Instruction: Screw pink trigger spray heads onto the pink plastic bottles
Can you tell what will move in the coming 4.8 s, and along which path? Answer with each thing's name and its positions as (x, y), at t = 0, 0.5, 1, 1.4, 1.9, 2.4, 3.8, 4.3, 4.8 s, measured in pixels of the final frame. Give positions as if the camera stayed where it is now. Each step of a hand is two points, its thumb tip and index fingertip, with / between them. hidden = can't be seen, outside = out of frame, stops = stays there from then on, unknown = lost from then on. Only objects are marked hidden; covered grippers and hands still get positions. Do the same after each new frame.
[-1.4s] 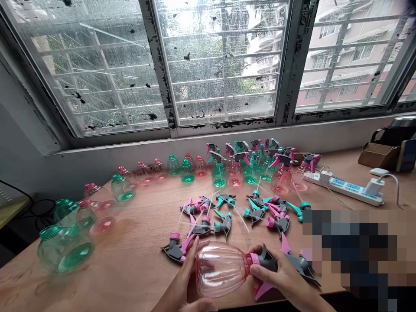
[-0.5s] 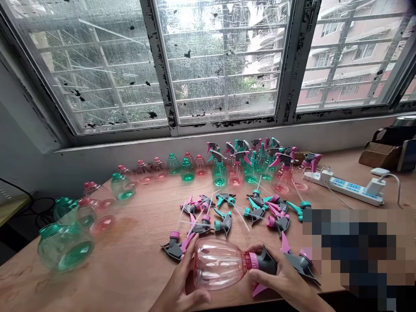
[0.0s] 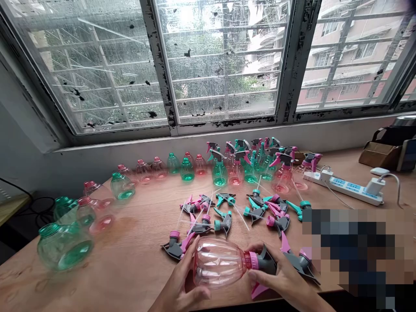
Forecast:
left hand: (205, 290)/(198, 238) (204, 285)/(199, 237) (210, 288)/(196, 234) (207, 288)/(197, 237) (208, 288)/(198, 236) (209, 289)/(198, 238) (209, 287)/(197, 234) (210, 288)/(197, 235) (211, 298)/(197, 235)

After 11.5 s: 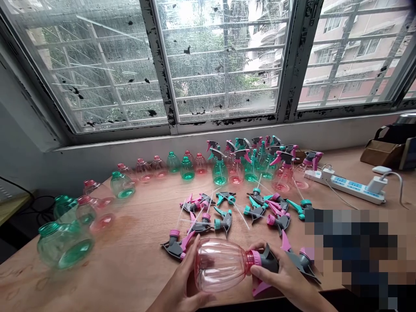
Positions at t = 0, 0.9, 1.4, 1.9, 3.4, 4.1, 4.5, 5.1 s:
translucent pink plastic bottle: (221, 266) (221, 260) (219, 258) (220, 262) stops
pink and grey trigger spray head: (268, 262) (266, 254) (264, 253) (264, 257) stops
left hand: (211, 294)/(199, 236) (210, 285)/(194, 232) (207, 278)/(195, 231) (210, 288)/(198, 233) (206, 294)/(196, 236) (207, 288)/(195, 235) (207, 292)/(196, 233) (209, 287)/(195, 233)
right hand: (250, 267)/(249, 259) (250, 251)/(252, 253) (246, 248)/(245, 247) (247, 254)/(247, 250) (246, 262)/(247, 255) stops

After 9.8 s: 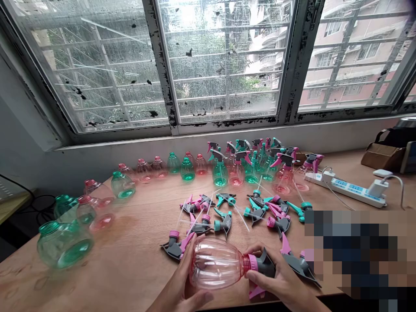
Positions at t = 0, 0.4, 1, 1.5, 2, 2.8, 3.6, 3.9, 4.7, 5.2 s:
left hand: (208, 289)/(196, 236) (208, 290)/(192, 233) (208, 288)/(193, 234) (208, 288)/(191, 234) (207, 289)/(192, 235) (202, 280)/(191, 234) (208, 291)/(196, 236) (205, 284)/(193, 234) (203, 284)/(195, 237) (203, 286)/(197, 239)

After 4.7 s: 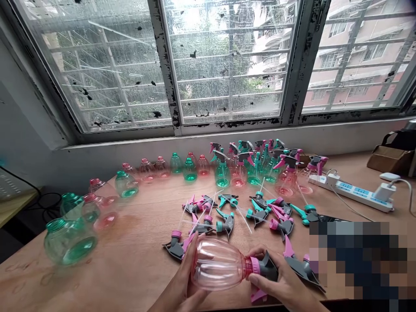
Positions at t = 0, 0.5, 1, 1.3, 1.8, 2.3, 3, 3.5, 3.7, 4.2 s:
left hand: (205, 284)/(197, 237) (205, 286)/(199, 239) (208, 288)/(198, 237) (209, 294)/(194, 237) (208, 293)/(197, 238) (208, 289)/(198, 237) (210, 290)/(199, 237) (209, 289)/(198, 236) stops

